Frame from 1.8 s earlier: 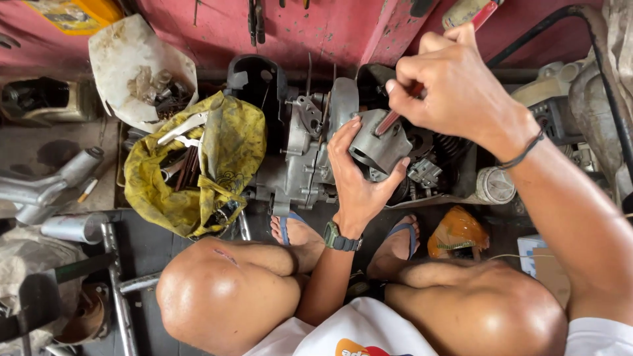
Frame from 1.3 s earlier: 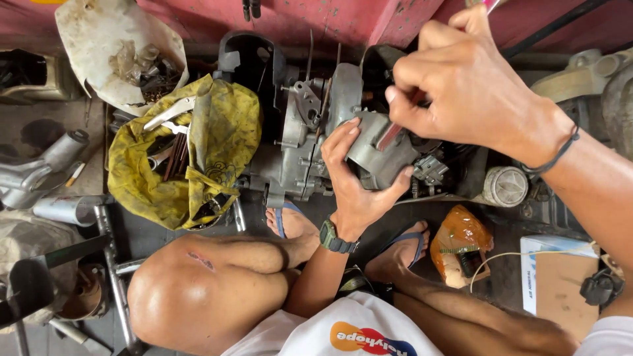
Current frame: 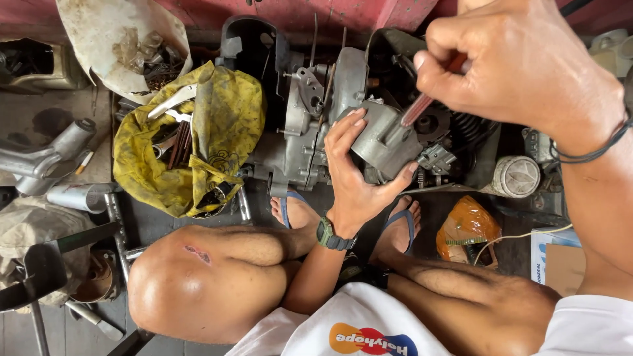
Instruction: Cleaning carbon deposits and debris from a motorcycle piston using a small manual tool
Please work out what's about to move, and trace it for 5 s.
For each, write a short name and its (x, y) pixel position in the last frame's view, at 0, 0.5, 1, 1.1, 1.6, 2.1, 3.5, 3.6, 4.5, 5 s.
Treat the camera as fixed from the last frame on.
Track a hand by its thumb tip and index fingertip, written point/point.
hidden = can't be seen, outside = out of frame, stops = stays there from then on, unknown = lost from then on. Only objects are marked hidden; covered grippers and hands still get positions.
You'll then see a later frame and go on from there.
red flat scraper blade: (435, 87) (428, 82) (421, 83) (414, 95) (415, 90) (423, 84) (420, 92) (416, 98) (420, 84) (417, 99)
left hand: (414, 163)/(363, 122) (415, 166)/(364, 124) (410, 163)/(356, 120) (410, 163)/(357, 119) (409, 162)/(356, 118) (410, 163)/(353, 119) (411, 163)/(355, 118) (411, 164)/(357, 118) (405, 162)/(350, 118) (410, 164)/(356, 120)
right hand: (431, 58)/(463, 68) (418, 60)/(456, 70) (409, 52)/(443, 72) (397, 70)/(427, 91) (399, 65)/(428, 85) (416, 48)/(448, 71) (408, 58)/(441, 79) (402, 70)/(434, 89) (404, 58)/(434, 75) (398, 79)/(425, 94)

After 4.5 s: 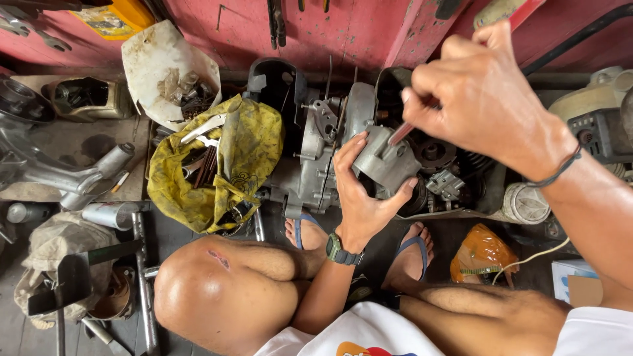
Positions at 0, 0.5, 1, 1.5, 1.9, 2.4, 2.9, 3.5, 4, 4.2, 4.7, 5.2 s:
red flat scraper blade: (423, 111) (420, 124) (437, 105) (421, 123) (441, 104) (415, 131) (423, 126) (426, 120) (421, 131) (429, 118) (423, 129) (431, 111)
right hand: (408, 90)/(435, 103) (403, 107)/(428, 120) (425, 81)/(449, 90) (404, 102)/(432, 118) (436, 75)/(465, 87) (400, 101)/(425, 115) (407, 101)/(434, 117) (410, 96)/(441, 114) (403, 109)/(430, 123) (415, 95)/(440, 111) (404, 107)/(431, 123) (418, 85)/(451, 107)

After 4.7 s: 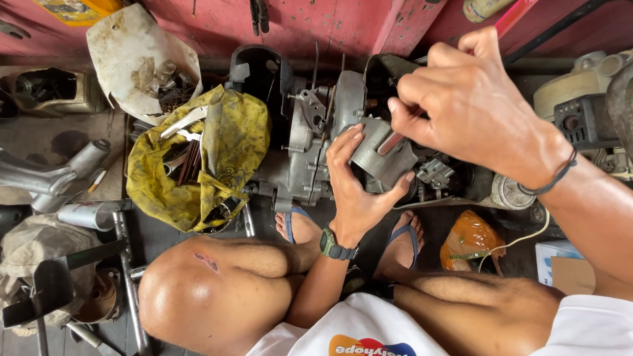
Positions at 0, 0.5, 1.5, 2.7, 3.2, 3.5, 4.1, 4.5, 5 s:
red flat scraper blade: (414, 118) (422, 99) (414, 113) (425, 98) (412, 117) (422, 99) (411, 115) (412, 116) (423, 102)
right hand: (395, 96)/(423, 112) (408, 71)/(443, 94) (388, 96)/(424, 109) (402, 79)/(437, 93) (389, 97)/(420, 109) (400, 77)/(438, 94) (389, 93)/(421, 106) (391, 93)/(420, 106) (401, 79)/(438, 95)

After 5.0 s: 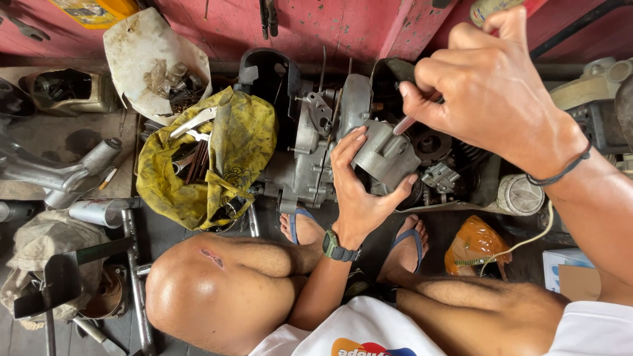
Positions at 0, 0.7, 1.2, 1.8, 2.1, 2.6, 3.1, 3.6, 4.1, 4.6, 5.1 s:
red flat scraper blade: (427, 103) (422, 106) (429, 102) (416, 115) (413, 122) (420, 108) (428, 101) (428, 107) (411, 128) (414, 126) (416, 123)
right hand: (405, 79)/(443, 96) (402, 83)/(434, 101) (408, 78)/(443, 97) (394, 90)/(426, 107) (392, 98)/(420, 111) (397, 83)/(432, 98) (408, 73)/(448, 98) (410, 74)/(446, 102) (390, 103)/(418, 119) (393, 102)/(423, 120) (395, 96)/(426, 115)

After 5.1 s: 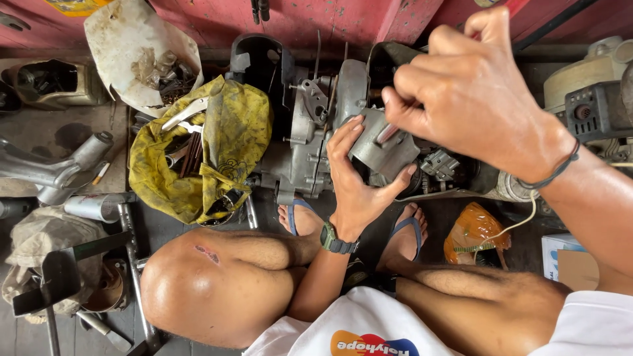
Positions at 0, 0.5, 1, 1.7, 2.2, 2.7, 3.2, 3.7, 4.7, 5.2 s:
red flat scraper blade: (412, 110) (418, 101) (425, 93) (412, 110) (413, 109) (419, 103) (427, 94) (428, 97) (412, 114) (446, 93)
right hand: (391, 81)/(424, 101) (398, 72)/(430, 95) (409, 60)/(444, 89) (391, 85)/(420, 103) (392, 83)/(421, 99) (397, 73)/(432, 97) (409, 62)/(445, 90) (411, 63)/(442, 92) (391, 88)/(419, 110) (426, 68)/(454, 86)

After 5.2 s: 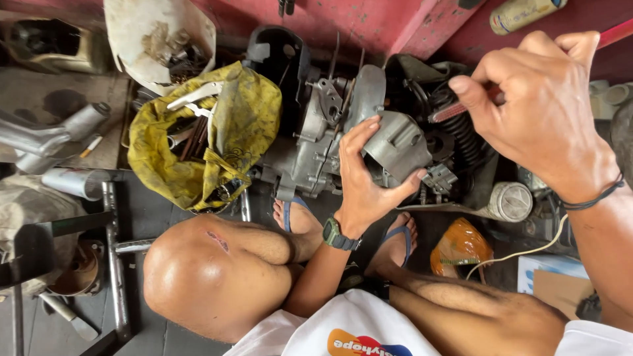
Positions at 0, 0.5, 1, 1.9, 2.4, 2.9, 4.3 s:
grey metal engine cover: (398, 148) (357, 134) (356, 141) (384, 131) (387, 128) (388, 133) (371, 117)
red flat scraper blade: (475, 101) (463, 141) (426, 157) hidden hidden hidden (401, 140)
left hand: (420, 171)/(374, 125) (373, 154)/(329, 120) (371, 162)/(321, 126) (391, 185)/(353, 136) (398, 179)/(351, 131) (399, 180)/(361, 133) (385, 165)/(343, 119)
right hand: (458, 74)/(483, 95) (436, 159)/(446, 122) (417, 146)/(404, 151) (428, 93)/(420, 85) (428, 93)/(425, 82) unknown

